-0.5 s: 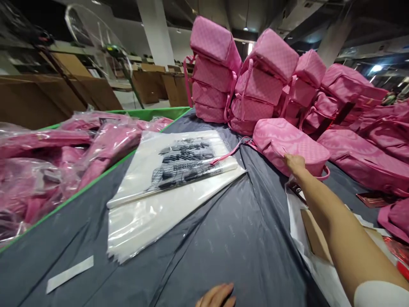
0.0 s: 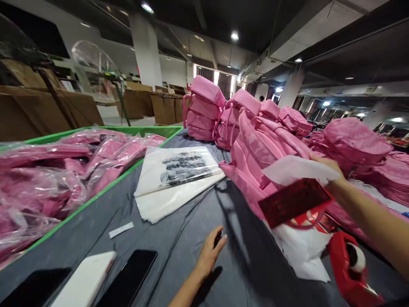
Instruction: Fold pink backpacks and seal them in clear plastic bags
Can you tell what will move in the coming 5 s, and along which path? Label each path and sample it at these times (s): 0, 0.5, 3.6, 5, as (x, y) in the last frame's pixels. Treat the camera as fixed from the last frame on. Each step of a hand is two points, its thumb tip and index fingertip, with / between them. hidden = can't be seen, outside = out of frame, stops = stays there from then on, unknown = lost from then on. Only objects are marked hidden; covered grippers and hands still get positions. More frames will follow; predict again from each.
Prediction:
pink patterned backpack: (272, 166) (238, 280) (230, 281) (246, 275)
white tissue paper: (300, 171) outside stops
left hand: (226, 234)/(226, 226) outside/(191, 275) (201, 178)/(198, 181) (270, 209)/(268, 211)
right hand: (305, 151)/(300, 159) outside unknown

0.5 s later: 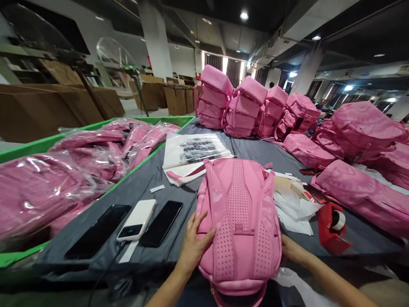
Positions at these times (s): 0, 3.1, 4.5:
pink patterned backpack: (238, 222) (233, 220) (244, 215)
left hand: (214, 228)/(206, 215) (212, 150)/(209, 154) (266, 179)/(265, 180)

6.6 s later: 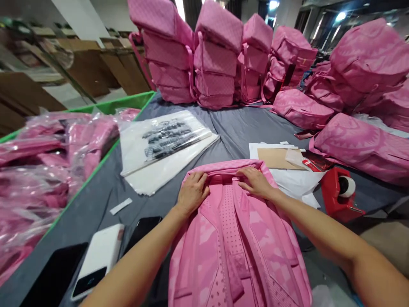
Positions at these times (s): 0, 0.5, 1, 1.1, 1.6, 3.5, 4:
pink patterned backpack: (235, 239) (229, 216) (230, 212) (231, 209) (229, 212) (216, 193) (226, 209)
left hand: (207, 183)/(209, 178) (233, 178)/(224, 165) (227, 180)/(223, 167) (226, 178)/(220, 165) (226, 176)/(224, 165) (235, 233)/(238, 238) (231, 219)/(236, 215)
right hand: (237, 182)/(234, 175) (228, 166)/(226, 160) (243, 160)/(238, 153) (242, 162)/(239, 153) (211, 159)/(207, 161) (227, 200)/(222, 193) (235, 273)/(234, 268)

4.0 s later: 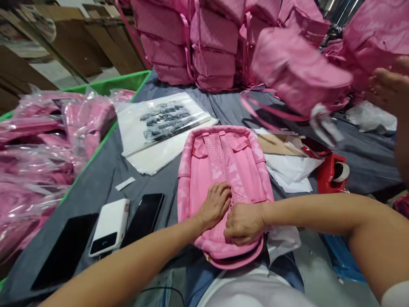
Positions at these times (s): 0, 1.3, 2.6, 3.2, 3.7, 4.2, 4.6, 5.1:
pink patterned backpack: (224, 189) (218, 197) (218, 205) (212, 187) (212, 169) (212, 170) (237, 196) (238, 185)
left hand: (228, 199)/(233, 196) (231, 230)/(251, 222) (215, 168)/(212, 153) (215, 170)/(216, 159) unknown
right hand: (231, 244)/(230, 239) (220, 188)/(216, 178) (220, 168)/(221, 154) (216, 169)/(213, 155) (218, 166)/(218, 153) (215, 166)/(215, 162) (218, 145)/(220, 148) (163, 155)/(167, 149)

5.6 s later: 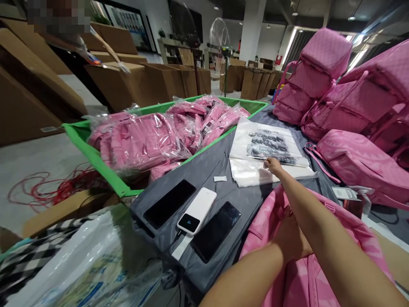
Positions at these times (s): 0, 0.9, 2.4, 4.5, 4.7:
pink patterned backpack: (310, 256) (281, 269) (281, 269) hidden (303, 276)
clear plastic bag: (270, 145) (314, 205) (316, 171) hidden (309, 294)
left hand: (321, 238)/(325, 219) (310, 245)/(301, 252) (265, 154)/(268, 159) unknown
right hand: (265, 160)/(265, 164) (332, 206)/(328, 216) (389, 204)/(393, 213) unknown

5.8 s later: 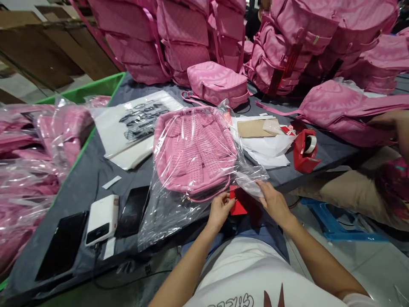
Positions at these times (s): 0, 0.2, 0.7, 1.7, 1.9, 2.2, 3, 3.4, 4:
clear plastic bag: (192, 168) (192, 168) (192, 168) (192, 168) (192, 168) (192, 168) (204, 165) (209, 160) (205, 162)
white tissue paper: (250, 185) (246, 187) (251, 196) (250, 200) (252, 205) (256, 216) (256, 210) hidden hidden
red hang tag: (238, 203) (247, 213) (244, 220) (254, 226) (252, 225) (256, 229) (250, 222) hidden hidden
left hand: (237, 198)/(235, 201) (241, 205)/(246, 207) (242, 203)/(246, 203) (249, 210)/(253, 212) (248, 206)/(255, 206) (256, 207)/(250, 206) (245, 208)/(247, 211) unknown
right hand: (262, 197)/(253, 184) (257, 202)/(247, 191) (266, 207)/(260, 204) (265, 213)/(258, 207) (262, 210)/(258, 204) (267, 226)/(261, 228) (259, 163)/(252, 159) (269, 151)/(263, 150) (273, 179)/(270, 179)

